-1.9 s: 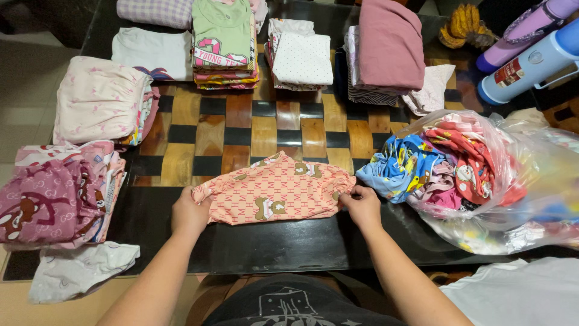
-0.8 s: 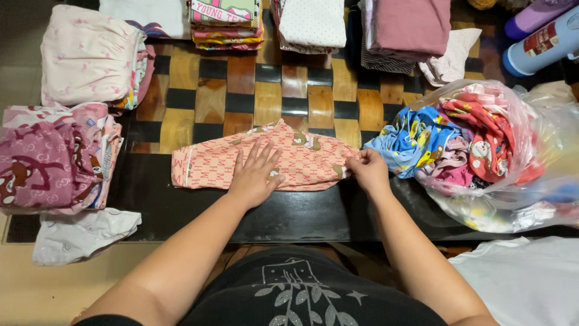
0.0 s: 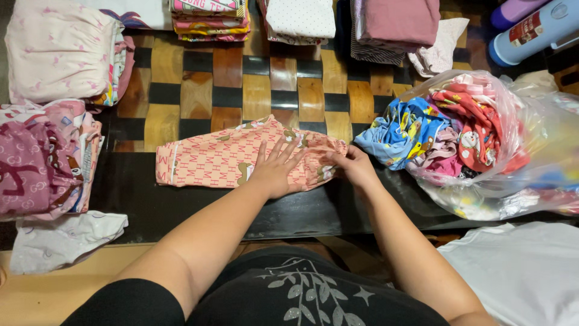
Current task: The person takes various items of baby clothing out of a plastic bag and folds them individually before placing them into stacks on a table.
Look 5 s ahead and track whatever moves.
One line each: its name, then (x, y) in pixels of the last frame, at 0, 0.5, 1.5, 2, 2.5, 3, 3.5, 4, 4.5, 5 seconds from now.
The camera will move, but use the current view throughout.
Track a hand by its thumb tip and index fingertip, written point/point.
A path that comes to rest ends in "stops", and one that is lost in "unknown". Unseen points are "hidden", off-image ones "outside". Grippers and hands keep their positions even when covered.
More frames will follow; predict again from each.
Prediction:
peach bear-print baby pants: (253, 156) (253, 158) (293, 155) (290, 155) (289, 156) (291, 153) (296, 154) (296, 154) (264, 151) (271, 151)
left hand: (304, 189)/(305, 149) (185, 162)/(146, 150) (295, 167)/(284, 134) (257, 179)/(281, 151) (253, 175)/(274, 152) (251, 175)/(271, 153) (287, 185)/(292, 153) (299, 181)/(299, 155) (253, 146)/(257, 145) (264, 148)/(264, 137)
right hand: (332, 157)/(333, 153) (328, 156)/(337, 133) (298, 145)/(291, 148) (306, 151)/(304, 154) (305, 155)/(309, 163) (304, 156)/(304, 159) (330, 147)/(340, 138) (334, 148)/(343, 142) (270, 154)/(273, 135) (294, 152)/(299, 139)

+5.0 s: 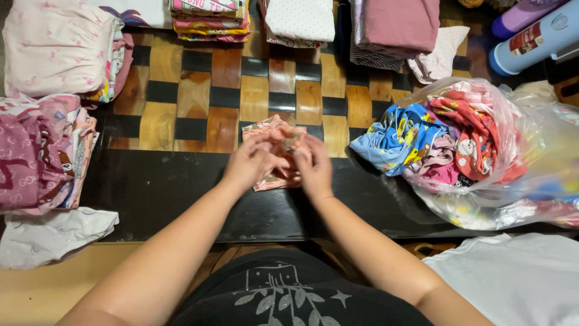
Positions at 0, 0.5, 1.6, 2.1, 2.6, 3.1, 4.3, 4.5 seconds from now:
peach bear-print baby pants: (274, 152) (283, 149) (282, 157) (285, 156) (291, 151) (260, 153) (217, 146) (217, 146)
dark pink bear-print pants: (32, 161) (32, 161) (32, 161) (32, 161) (32, 161) (32, 161) outside outside
stack of folded clothes with light pink teddy top: (61, 131) (61, 131) (61, 131) (61, 131) (61, 131) (61, 131) (32, 125) (33, 124)
left hand: (267, 149)/(268, 139) (262, 177)/(279, 155) (251, 175)/(267, 155) (275, 177)/(278, 155) (294, 170)/(295, 149) (256, 153)/(243, 139) outside/(11, 166) outside/(19, 165)
right hand: (297, 154)/(303, 141) (302, 149)/(346, 120) (283, 147)/(292, 140) (307, 145)/(313, 131) (332, 143)/(344, 126) (277, 151)/(277, 133) (83, 184)/(84, 180) (78, 182)/(78, 180)

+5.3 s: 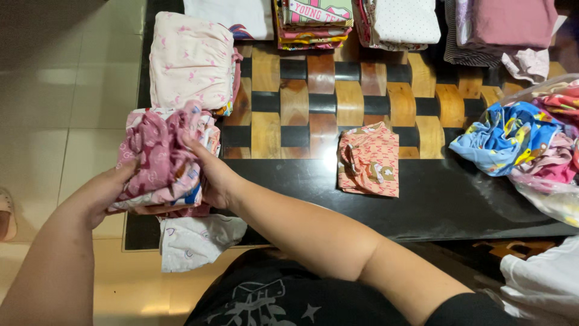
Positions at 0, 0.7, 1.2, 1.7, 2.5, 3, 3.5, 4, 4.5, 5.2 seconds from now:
dark pink bear-print pants: (156, 158) (244, 173) (392, 163) (391, 162) (344, 161) (346, 151) (362, 121) (193, 165) (178, 165) (179, 169)
stack of folded clothes with light pink teddy top: (172, 149) (246, 126) (397, 126) (397, 128) (349, 128) (340, 142) (340, 142) (340, 142) (340, 142) (343, 153)
left hand: (136, 160)/(152, 177) (208, 162)/(221, 169) (368, 163)/(335, 116) (367, 150)/(322, 132) (323, 151)/(308, 140) (213, 176)/(190, 147) (262, 167)/(234, 127) (175, 150)/(178, 146) (152, 156)/(139, 148) (282, 146)/(262, 135)
right hand: (186, 137)/(160, 157) (279, 160)/(260, 163) (407, 152)/(383, 154) (421, 144)/(412, 140) (358, 148)/(366, 137) (324, 186)/(319, 146) (381, 108)/(363, 101) (221, 160)/(224, 146) (209, 163)/(224, 128) (377, 150)/(371, 151)

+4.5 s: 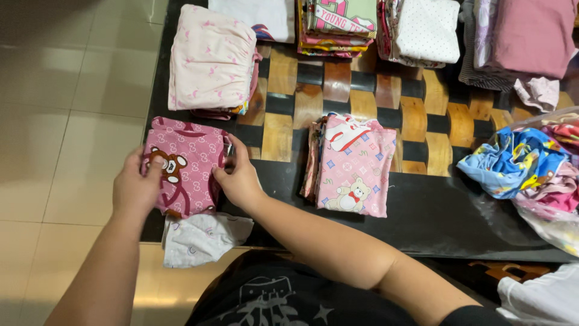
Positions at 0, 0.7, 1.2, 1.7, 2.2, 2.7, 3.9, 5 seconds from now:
stack of folded clothes with light pink teddy top: (355, 166) (351, 172) (338, 175) (193, 171) (176, 168) (177, 175) (213, 141) (324, 160)
left hand: (158, 159)/(145, 148) (291, 160)/(270, 145) (322, 163)/(320, 157) (167, 149)/(177, 149) (150, 149)/(157, 148) (155, 155)/(155, 159) (192, 137)/(195, 126) (179, 179)/(160, 175)
right hand: (216, 170)/(233, 135) (385, 171)/(379, 170) (344, 172)/(330, 167) (221, 167)/(219, 153) (186, 173)/(202, 150) (231, 181)/(235, 177) (239, 163)/(241, 130) (298, 170)/(304, 139)

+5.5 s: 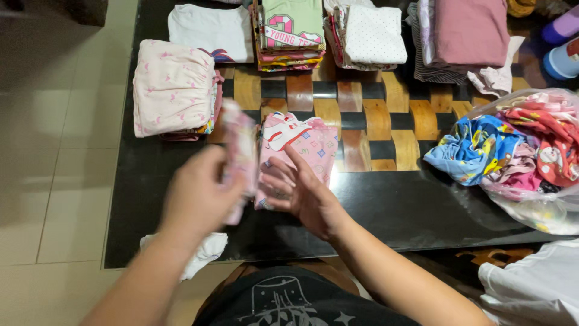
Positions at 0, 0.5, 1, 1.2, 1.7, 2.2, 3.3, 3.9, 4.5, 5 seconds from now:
stack of folded clothes with light pink teddy top: (300, 154) (300, 154) (297, 157) (297, 160) (287, 149) (253, 158) (172, 187) stops
light pink patterned baby pants: (239, 161) (292, 173) (293, 169) (295, 170) (286, 147) (253, 161) (164, 181) (157, 183) stops
blue duck-print baby pants: (469, 149) (469, 149) (469, 149) (469, 149) (469, 149) (469, 149) (469, 149) (469, 149) (469, 149) (481, 139)
left hand: (244, 179)/(232, 166) (266, 165)/(252, 152) (270, 157)/(252, 140) (282, 164)/(261, 133) (269, 149)/(248, 125) (230, 157)/(239, 159) (180, 182)/(171, 150) (182, 183)/(161, 150) (340, 182)/(337, 154) (387, 182)/(386, 159)
right hand: (302, 176)/(283, 150) (313, 158)/(295, 161) (325, 169)/(339, 155) (311, 176)/(310, 168) (300, 154)/(303, 146) (270, 154)/(258, 154) (256, 154)/(237, 164) (321, 187)/(301, 193) (404, 175)/(397, 168) (477, 164)/(483, 151)

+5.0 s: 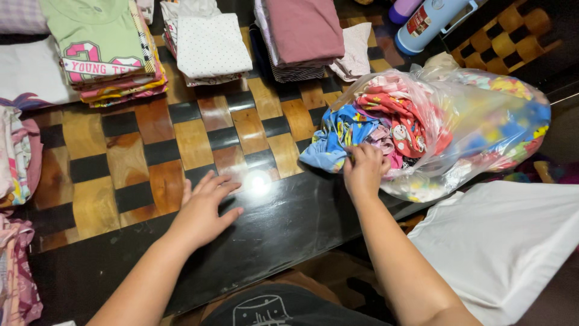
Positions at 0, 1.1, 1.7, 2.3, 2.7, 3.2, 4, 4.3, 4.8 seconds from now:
blue duck-print baby pants: (337, 138) (268, 143) (209, 144) (203, 177) (225, 201) (216, 198) (159, 169) (208, 130) (197, 160)
left hand: (241, 212)/(239, 184) (162, 113)/(188, 100) (12, 120)/(23, 96) (257, 234)/(257, 187) (222, 177)/(237, 177) (232, 201)/(232, 168) (110, 25)/(149, 30) outside (78, 157)/(51, 131)
right hand: (345, 161)/(346, 147) (370, 154)/(379, 134) (375, 118)/(375, 117) (272, 194)/(274, 186) (289, 176)/(282, 159) (262, 172)/(254, 148) (227, 177)/(225, 157) (279, 124)/(270, 106) (301, 178)/(299, 169)

